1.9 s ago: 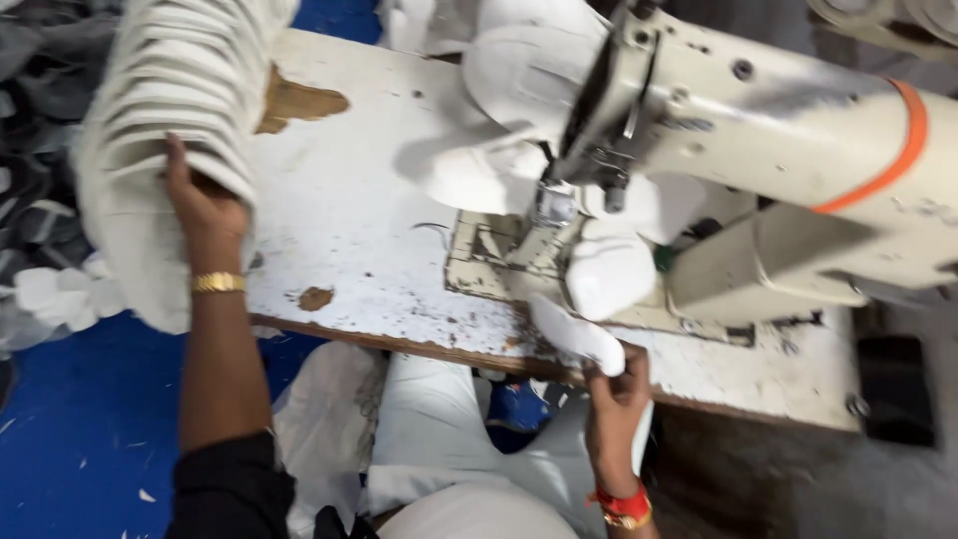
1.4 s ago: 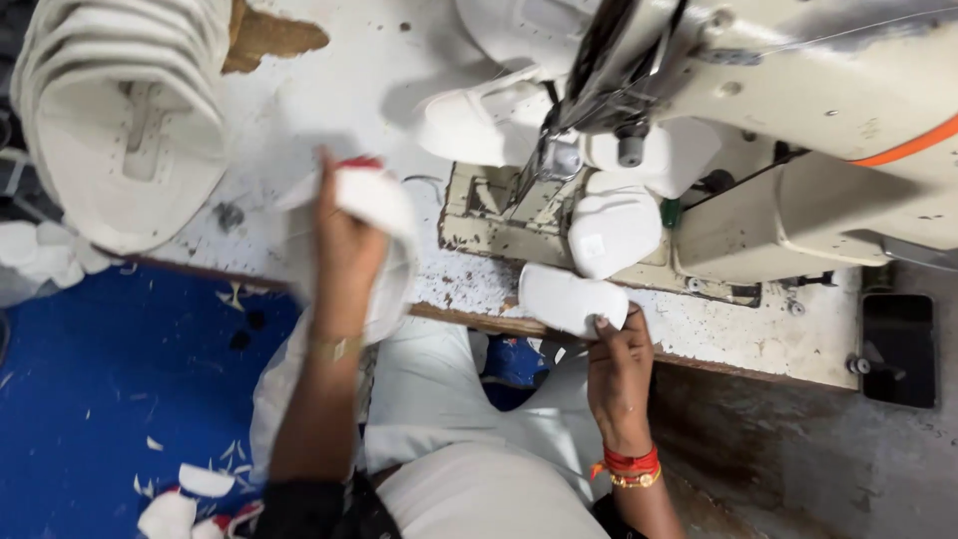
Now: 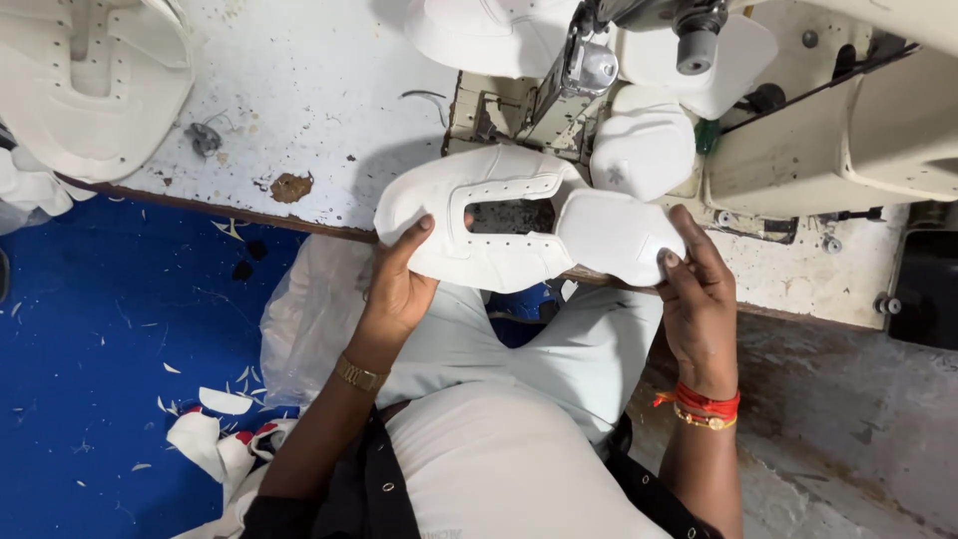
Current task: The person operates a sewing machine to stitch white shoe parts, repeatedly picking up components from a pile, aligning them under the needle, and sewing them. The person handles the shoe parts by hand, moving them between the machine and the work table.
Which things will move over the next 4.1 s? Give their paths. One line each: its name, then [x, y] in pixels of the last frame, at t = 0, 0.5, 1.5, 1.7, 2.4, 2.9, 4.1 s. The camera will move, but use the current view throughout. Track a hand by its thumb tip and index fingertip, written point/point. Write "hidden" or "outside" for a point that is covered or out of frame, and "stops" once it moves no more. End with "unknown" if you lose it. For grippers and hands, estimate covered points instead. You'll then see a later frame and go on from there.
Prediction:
white shoe upper: [479, 217] [481, 208] [476, 212] [472, 212] [512, 194] [567, 121] [581, 101]
white shoe tongue: [618, 235] [562, 222] [522, 220] [515, 221] [556, 223] [633, 103] [618, 74]
left hand: [427, 224]/[428, 191] [449, 218]/[450, 181] [436, 218]/[437, 187] [432, 218]/[430, 184] [459, 210]/[451, 158] [535, 105]/[517, 67] [536, 96]/[526, 75]
right hand: [669, 254]/[681, 207] [603, 237]/[604, 189] [558, 235]/[585, 167] [551, 235]/[578, 169] [580, 280]/[643, 180] [665, 152]/[723, 43] [940, 242]/outside

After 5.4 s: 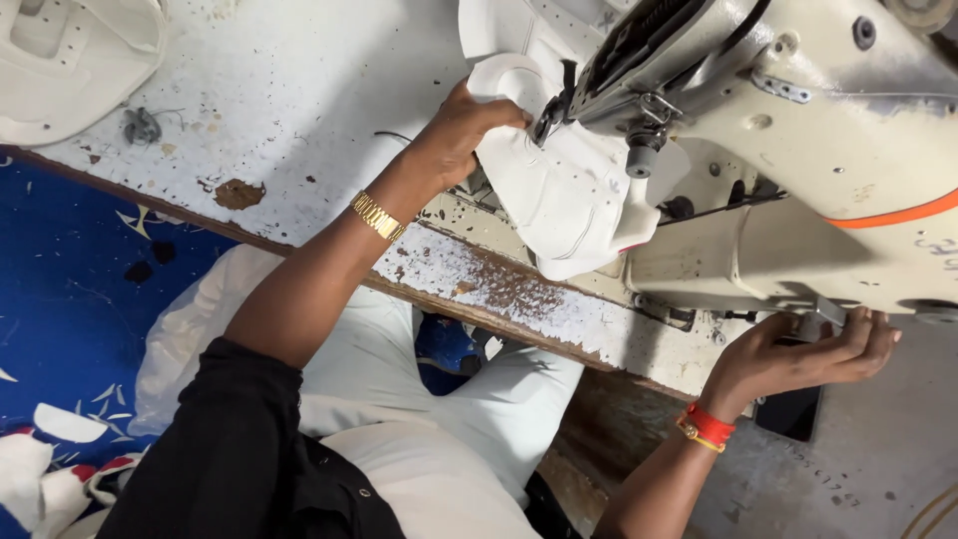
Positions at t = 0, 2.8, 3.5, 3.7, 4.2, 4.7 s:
white shoe upper: [557, 177] [545, 83] [527, 109] stops
white shoe upper: [67, 63] [67, 63] [67, 63] [54, 50] [52, 52] [320, 231]
white shoe tongue: [603, 222] [603, 222] [596, 238] [574, 244] [586, 323] [552, 332]
left hand: [524, 117]/[533, 92] [463, 129]/[439, 101] [264, 159]/[243, 133] [179, 113]/[113, 40] [169, 120]/[95, 53] [351, 295]/[307, 227]
right hand: [789, 336]/[849, 307] [907, 308]/[933, 302] [537, 277]/[565, 213] [552, 275]/[563, 219] [580, 327]/[591, 324] [560, 349]/[573, 329]

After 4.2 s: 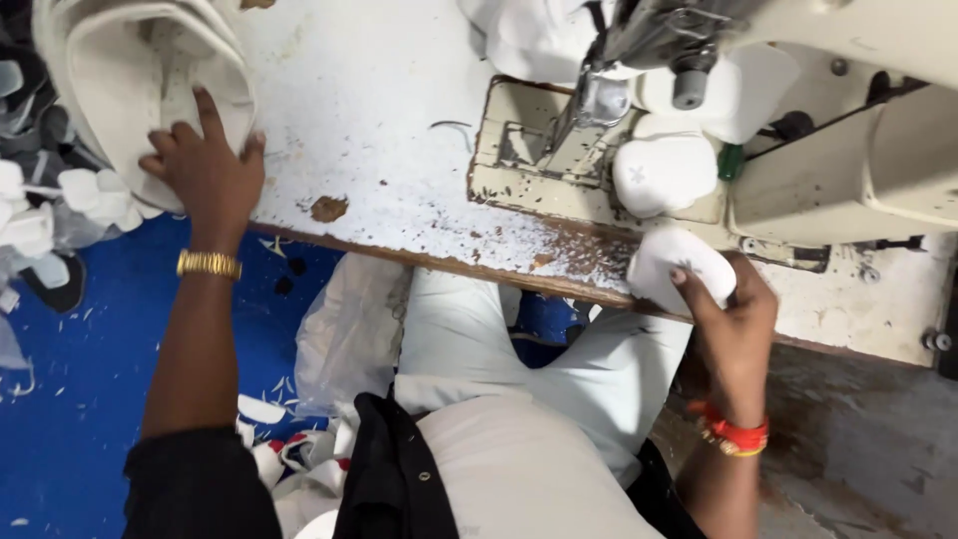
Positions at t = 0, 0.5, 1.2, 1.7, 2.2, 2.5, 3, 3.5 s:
white shoe upper: [157, 97] [368, 208] [532, 239] [524, 251] [521, 249] [522, 248] [524, 247] [509, 250]
white shoe tongue: [678, 269] [635, 285] [649, 263] [573, 259] [566, 260] [565, 257] [562, 260] [547, 261]
left hand: [261, 141]/[197, 95] [430, 274]/[381, 214] [478, 239]/[482, 209] [491, 247]/[494, 219] [485, 245]/[486, 220] [486, 245]/[485, 218] [489, 248]/[489, 220] [471, 253]/[467, 221]
right hand: [679, 278]/[691, 274] [658, 306]/[671, 282] [683, 280]/[704, 232] [612, 274]/[619, 235] [616, 273]/[615, 234] [609, 269]/[620, 223] [597, 270]/[624, 220] [566, 301]/[603, 227]

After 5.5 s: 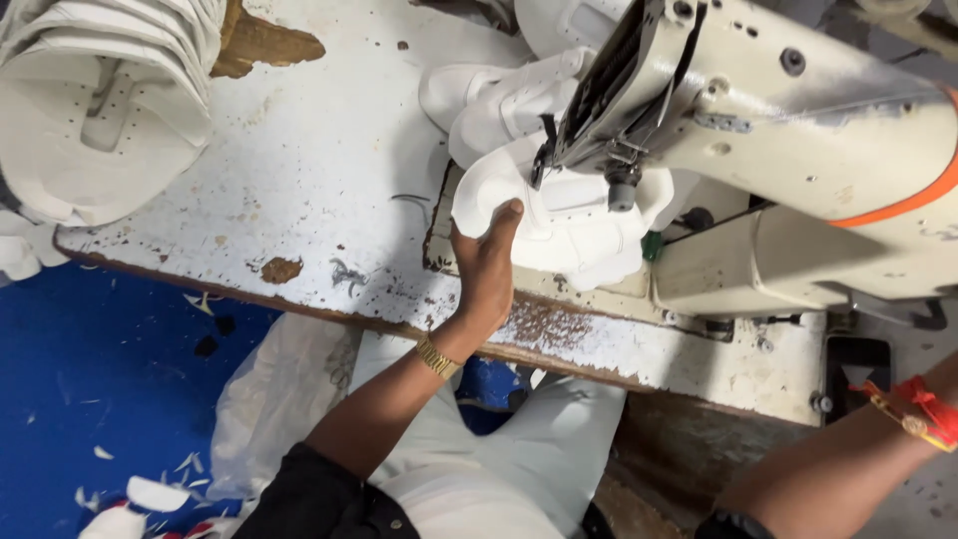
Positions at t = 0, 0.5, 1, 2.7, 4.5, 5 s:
white shoe upper: [512, 108] [512, 108] [512, 108] [512, 108] [512, 108] [502, 60]
white shoe upper: [554, 210] [556, 201] [554, 212] [559, 228] [480, 140] [506, 145]
white shoe tongue: [576, 190] [573, 176] [568, 185] [582, 201] [517, 121] hidden
left hand: [517, 205]/[506, 182] [514, 196]/[502, 173] [508, 204]/[497, 180] [508, 167]/[516, 155] [453, 158]/[452, 148] [504, 165]/[511, 111]

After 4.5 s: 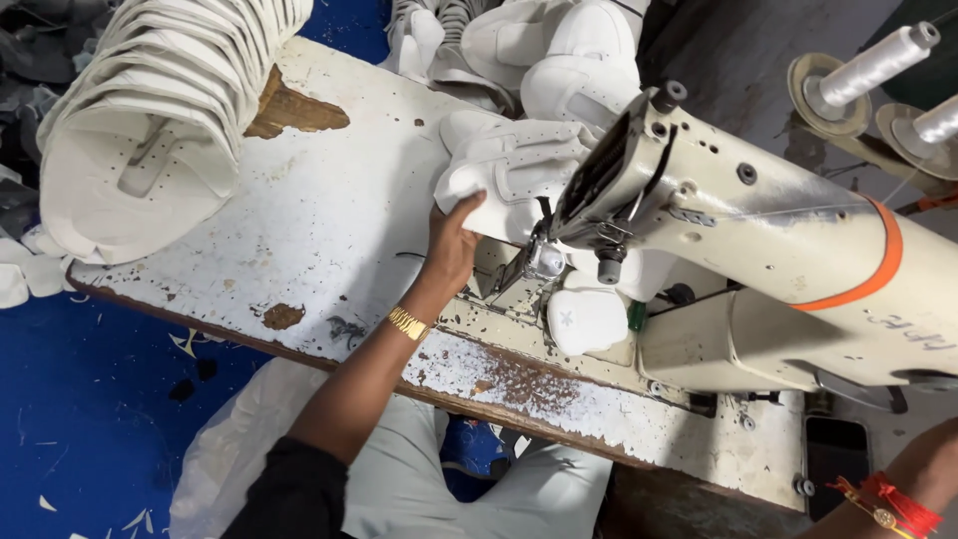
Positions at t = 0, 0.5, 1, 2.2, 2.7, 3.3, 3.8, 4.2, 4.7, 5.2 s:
white shoe upper: [506, 141] [531, 126] [553, 125] [553, 125] [553, 125] hidden hidden hidden hidden hidden
white shoe upper: [506, 187] [531, 193] stops
white shoe upper: [138, 183] [138, 183] [138, 183] [166, 180] [251, 292] [502, 355] [503, 352] [498, 351] stops
white shoe tongue: [587, 320] [587, 320] [587, 320] [631, 371] [535, 373] [607, 389] [563, 394] [542, 382] [528, 380] [520, 378]
left hand: [479, 202]/[477, 195] [520, 216]/[530, 171] [495, 212]/[500, 175] [239, 216]/[193, 174] [337, 349]/[313, 284] [434, 349]/[449, 330] [466, 355]/[472, 331] [463, 357]/[465, 333] [455, 355]/[459, 334] [454, 356]/[455, 333]

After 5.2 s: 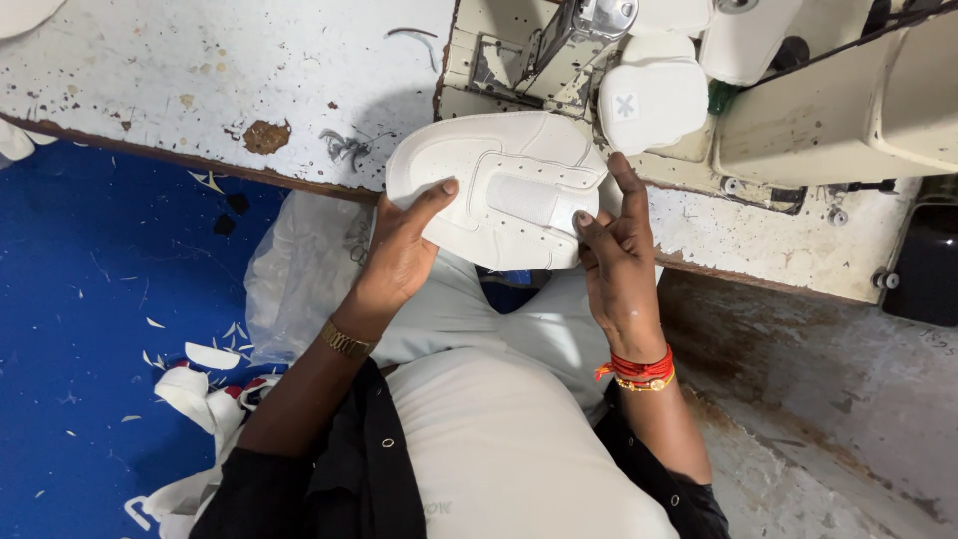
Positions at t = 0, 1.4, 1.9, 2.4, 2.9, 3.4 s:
white shoe upper: [497, 189] [572, 57] [592, 40] [601, 41] stops
white shoe tongue: [542, 205] [646, 55] [662, 12] [641, 9] stops
left hand: [450, 191]/[451, 158] [530, 42]/[520, 6] [554, 40]/[543, 13] [539, 45]/[525, 16] [536, 40]/[526, 8] outside
right hand: [580, 222]/[612, 157] [697, 109]/[748, 10] [744, 50]/outside [947, 204]/outside [937, 181]/outside [935, 192]/outside

